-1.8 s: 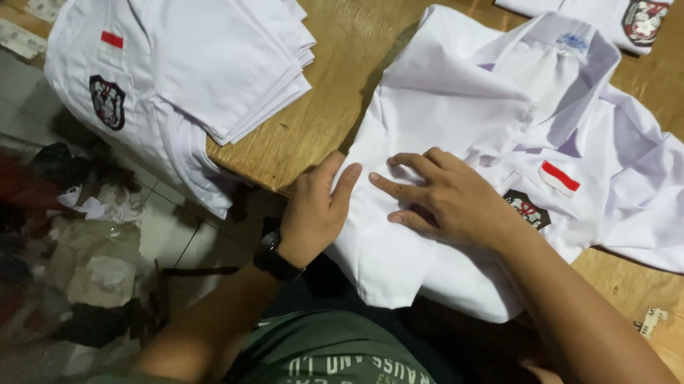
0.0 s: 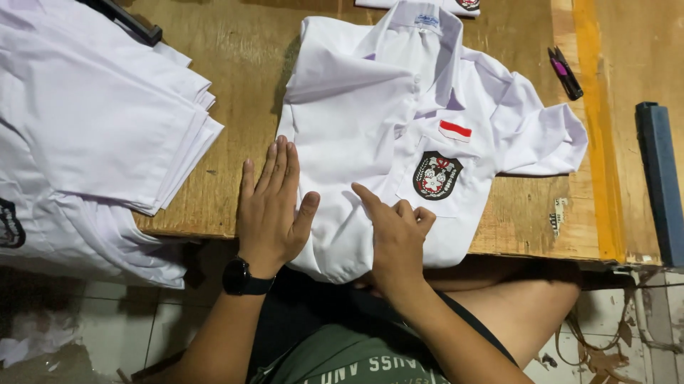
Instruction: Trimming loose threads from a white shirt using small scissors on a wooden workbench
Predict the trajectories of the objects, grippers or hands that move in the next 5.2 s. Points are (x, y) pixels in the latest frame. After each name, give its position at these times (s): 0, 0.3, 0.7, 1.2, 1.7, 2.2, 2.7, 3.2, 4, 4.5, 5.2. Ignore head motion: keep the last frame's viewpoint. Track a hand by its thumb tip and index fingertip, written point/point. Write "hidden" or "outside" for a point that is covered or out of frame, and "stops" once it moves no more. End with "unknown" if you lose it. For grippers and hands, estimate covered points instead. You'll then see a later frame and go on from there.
left hand: (319, 196)/(294, 147) (323, 199)/(296, 146) (332, 193)/(301, 144) (371, 205)/(326, 121) (369, 206)/(328, 120) (377, 212)/(345, 134) (395, 218)/(402, 179) (395, 216)/(403, 179) (416, 223)/(416, 179) (426, 221)/(433, 181) (428, 223)/(435, 184)
right hand: (363, 228)/(360, 186) (423, 225)/(393, 240) (428, 297)/(404, 260) (383, 166)/(382, 144) (363, 135)/(364, 143) (619, 296)/(667, 292) (410, 245)/(407, 234) (400, 237)/(404, 240) (507, 263)/(515, 256) (430, 241)/(436, 244) (547, 287)/(568, 283)

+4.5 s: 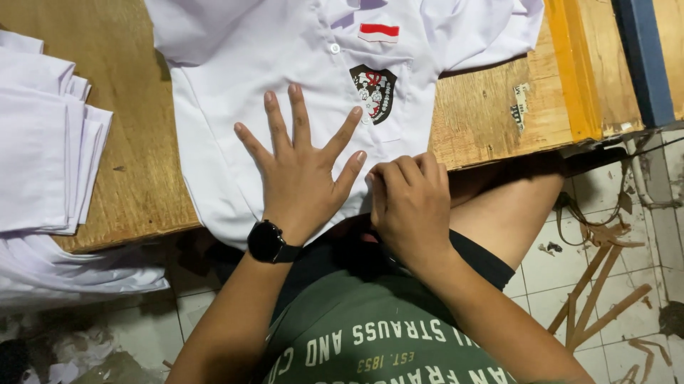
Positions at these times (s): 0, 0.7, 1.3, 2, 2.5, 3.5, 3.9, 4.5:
white collared shirt with badge: (312, 75) (312, 79) (316, 59) outside outside outside stops
left hand: (362, 154)/(358, 106) (364, 156)/(360, 108) (387, 137)/(386, 127) outside outside (299, 18)/outside (298, 33)/outside (296, 30)/(294, 5)
right hand: (372, 175)/(379, 177) (512, 188)/(533, 178) (396, 152)/(393, 147) outside (336, 13)/outside (330, 36)/(323, 4) (337, 35)/(335, 12) (332, 23)/outside

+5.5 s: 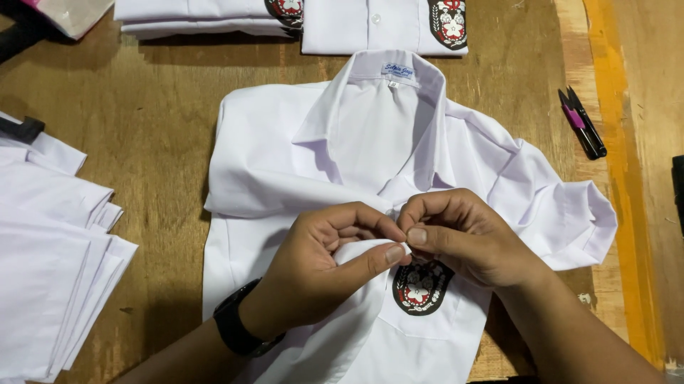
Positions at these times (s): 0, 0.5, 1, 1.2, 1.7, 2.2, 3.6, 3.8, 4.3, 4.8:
white collared shirt with badge: (363, 229) (369, 219) (367, 226) (380, 225) (365, 217) (365, 214) (355, 216) stops
black and pink thread snips: (581, 123) (581, 123) (580, 117) (595, 103) (439, 202) (447, 238) (431, 250) (431, 250) (428, 247) (427, 246)
left hand: (400, 253)/(400, 241) (399, 259)/(395, 249) (384, 254)/(380, 241) (394, 252)/(389, 236) (397, 253)/(387, 236) (391, 246)/(376, 235) (386, 254)/(383, 249) (386, 255)/(383, 249) (386, 253)/(379, 246) (386, 251)/(379, 244)
right hand: (409, 234)/(407, 245) (415, 235)/(422, 247) (562, 114)/(577, 112) (574, 107)/(599, 104) (461, 199)/(413, 197) (440, 257)/(415, 228) (418, 265)/(403, 241) (417, 267)/(402, 241) (413, 263)/(402, 238) (412, 261)/(404, 238)

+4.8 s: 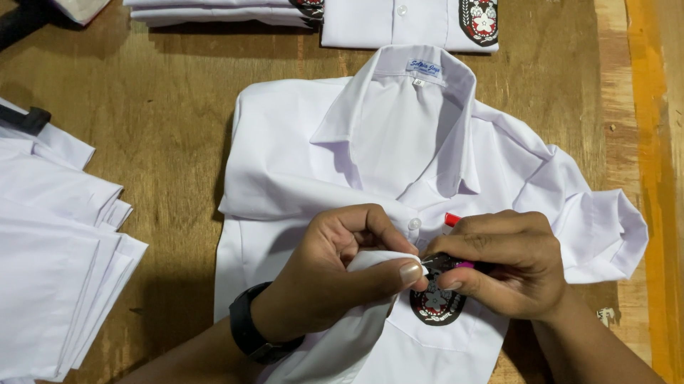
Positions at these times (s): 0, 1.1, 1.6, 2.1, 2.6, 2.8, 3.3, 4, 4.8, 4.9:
black and pink thread snips: (457, 263) (499, 244) (508, 222) outside (488, 231) (497, 226) (504, 269) (516, 270) (512, 234) (505, 234)
left hand: (415, 269)/(406, 260) (419, 272)/(418, 261) (424, 265)/(407, 256) (423, 268)/(409, 258) (418, 266)/(414, 260) (418, 263)/(417, 274) (420, 273)/(418, 258) (427, 268)/(428, 259) (423, 250)/(437, 248) (425, 254)/(441, 257)
right hand: (440, 278)/(430, 252) (487, 276)/(451, 245) (461, 228)/(455, 235) (638, 124)/(668, 104) (434, 241)/(434, 263) (439, 235)/(445, 258) (451, 258)/(446, 262) (463, 259)/(455, 252) (496, 240)/(487, 224) (488, 240)/(478, 224)

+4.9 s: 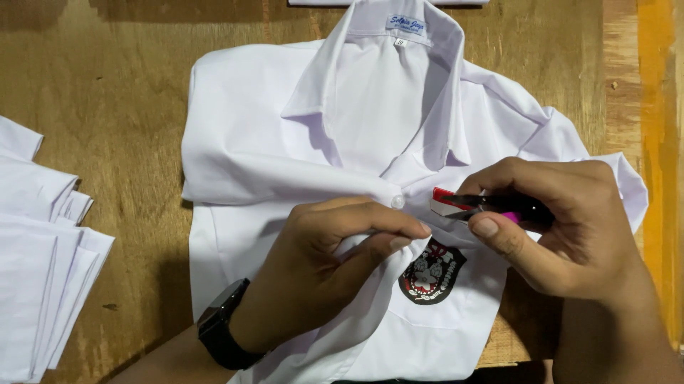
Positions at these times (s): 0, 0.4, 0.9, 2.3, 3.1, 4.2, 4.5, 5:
white collared shirt with badge: (369, 203) (369, 204) (371, 203) (371, 204) (367, 209) (371, 212) (371, 213) (368, 218)
black and pink thread snips: (494, 208) (465, 235) (453, 225) (491, 206) (488, 204) (492, 184) (451, 207) (453, 208)
left hand: (404, 236)/(423, 238) (392, 221)/(404, 224) (385, 216)/(399, 219) (386, 216)/(399, 222) (399, 225)/(419, 221) (399, 241)/(399, 232) (380, 206)/(372, 200) (381, 220)/(387, 213)
right hand: (475, 216)/(465, 199) (443, 256)/(444, 218) (434, 241)/(434, 210) (460, 215)/(461, 201) (417, 227)/(414, 209) (428, 195)/(433, 201) (407, 239)/(424, 238) (415, 242)/(426, 219)

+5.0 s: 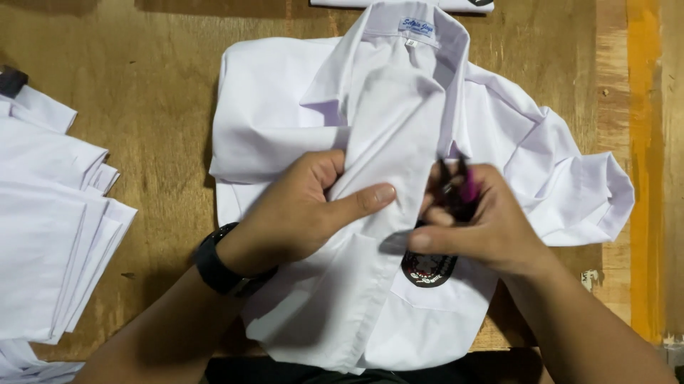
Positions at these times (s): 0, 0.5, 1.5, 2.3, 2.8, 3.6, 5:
white collared shirt with badge: (379, 197) (379, 195) (387, 198) (388, 205) (392, 208) (398, 200) (389, 200)
black and pink thread snips: (457, 190) (467, 176) (505, 157) (588, 124) (570, 220) outside (483, 264)
left hand: (392, 197)/(397, 193) (395, 216)/(393, 171) (414, 229)/(413, 259) (409, 271)/(406, 222) (388, 243)/(419, 188) (386, 233)/(421, 177) (383, 230)/(398, 178)
right hand: (422, 220)/(432, 201) (416, 217)/(425, 202) (486, 192)/(474, 81) (512, 119)/(554, 147) (504, 201)/(498, 193) (671, 71)/(656, 90) (446, 245)/(433, 234)

